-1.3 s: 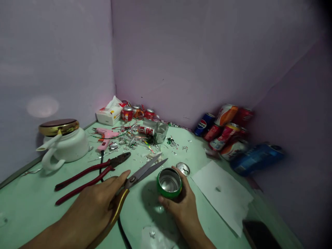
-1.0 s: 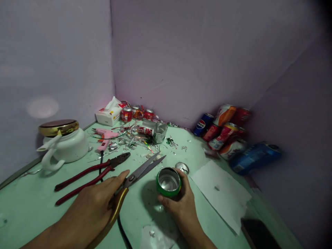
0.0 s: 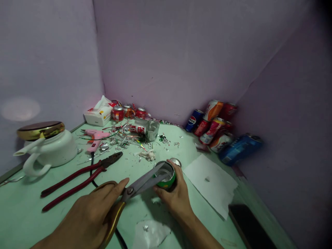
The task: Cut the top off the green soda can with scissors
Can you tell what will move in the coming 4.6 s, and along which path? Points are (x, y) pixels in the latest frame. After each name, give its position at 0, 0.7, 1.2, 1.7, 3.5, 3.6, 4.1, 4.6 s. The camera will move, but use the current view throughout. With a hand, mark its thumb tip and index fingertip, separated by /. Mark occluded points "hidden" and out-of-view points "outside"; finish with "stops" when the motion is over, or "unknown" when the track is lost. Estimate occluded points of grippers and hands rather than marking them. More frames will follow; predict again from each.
gold-handled scissors: (128, 193) (133, 206) (135, 208) (117, 181) (132, 208) (126, 191) (132, 201) (131, 201)
green soda can: (165, 176) (156, 186) (155, 184) (166, 180) (177, 169) (174, 170) (170, 174) (172, 173)
left hand: (117, 200)/(132, 183) (117, 213)/(135, 186) (116, 210)/(132, 193) (111, 190)/(120, 171) (124, 215)/(137, 200) (118, 197)/(131, 182) (118, 205)/(135, 190) unknown
right hand: (156, 185)/(165, 162) (145, 201)/(156, 176) (145, 194)/(158, 176) (152, 186)/(168, 166) (165, 173)/(180, 159) (164, 177)/(176, 160) (165, 184)/(170, 163) (160, 179)/(173, 161)

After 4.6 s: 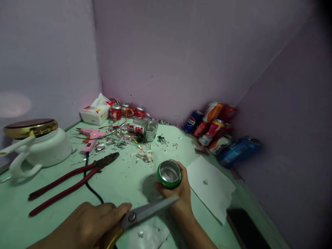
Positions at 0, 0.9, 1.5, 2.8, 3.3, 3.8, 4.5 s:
gold-handled scissors: (126, 205) (125, 204) (125, 204) hidden hidden (115, 190) (119, 200)
green soda can: (169, 175) (166, 177) (165, 176) (165, 176) (165, 178) (169, 177) (166, 184)
right hand: (157, 182)/(171, 163) (161, 189)/(166, 164) (159, 188)/(165, 164) (155, 185)/(167, 165) (158, 185)/(168, 167) (157, 182)/(174, 167) (154, 187)/(172, 170)

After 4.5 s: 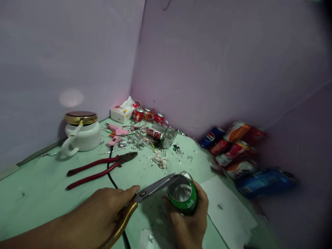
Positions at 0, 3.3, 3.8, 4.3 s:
gold-handled scissors: (139, 196) (141, 197) (138, 189) (140, 194)
left hand: (135, 203)/(144, 202) (143, 219)/(137, 226) (128, 202)/(139, 185) (141, 201)/(141, 215)
right hand: (169, 194)/(189, 182) (168, 193)/(187, 184) (173, 188)/(190, 181) (172, 189)/(189, 181)

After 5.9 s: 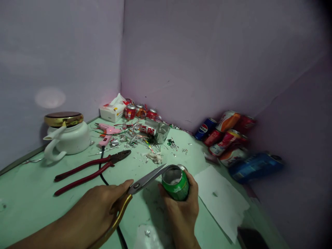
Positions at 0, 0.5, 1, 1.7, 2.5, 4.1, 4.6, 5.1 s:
gold-handled scissors: (133, 188) (127, 176) (131, 189) (132, 194) hidden hidden (132, 182) (132, 189)
green soda can: (175, 183) (174, 182) (173, 187) (174, 192) (172, 186) (174, 186) (174, 188) (174, 190)
left hand: (131, 203)/(138, 198) (125, 190)/(129, 186) (131, 199)/(138, 193) (125, 208)/(128, 220) unknown
right hand: (166, 182)/(183, 171) (161, 183)/(179, 172) (162, 188)/(178, 174) (162, 189)/(180, 178) (160, 190)/(175, 173) (179, 195)/(169, 174) (186, 187)/(175, 179) (187, 189)/(173, 180)

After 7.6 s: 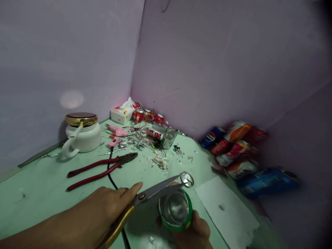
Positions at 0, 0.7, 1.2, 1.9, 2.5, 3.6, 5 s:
gold-handled scissors: (139, 199) (140, 196) (135, 177) (136, 180) (142, 199) (145, 202) (141, 199)
green soda can: (175, 209) (175, 200) (176, 199) (175, 188) (172, 190) (172, 188) (167, 191)
left hand: (124, 217)/(148, 188) (132, 210)/(142, 210) (129, 188)/(138, 174) (128, 192)/(142, 173) (125, 202)/(148, 183) (131, 204)/(148, 191) (125, 202)/(144, 186)
right hand: (193, 210)/(169, 191) (190, 195)/(173, 193) (190, 194)/(171, 190) (186, 193)/(178, 177) (185, 194)/(178, 180) (185, 190)/(179, 182) (178, 198)/(175, 178)

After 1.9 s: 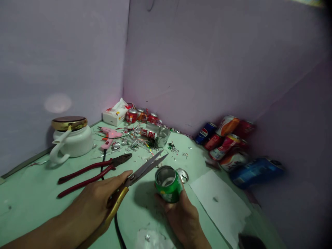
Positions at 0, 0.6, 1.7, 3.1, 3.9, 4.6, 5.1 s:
gold-handled scissors: (129, 181) (136, 199) (139, 202) (136, 199) (137, 202) (122, 176) (126, 179)
green soda can: (169, 185) (166, 188) (166, 185) (161, 188) (161, 188) (171, 185) (175, 187)
left hand: (122, 193)/(135, 173) (119, 204)/(141, 183) (125, 205)/(142, 191) (120, 203)/(139, 186) (119, 211)/(141, 187) (118, 184)/(128, 166) (119, 186)/(129, 167)
right hand: (178, 189)/(172, 174) (178, 190)/(172, 177) (177, 186)/(173, 179) (171, 195)/(169, 176) (171, 201)/(170, 177) (185, 191)/(179, 172) (191, 198)/(183, 175)

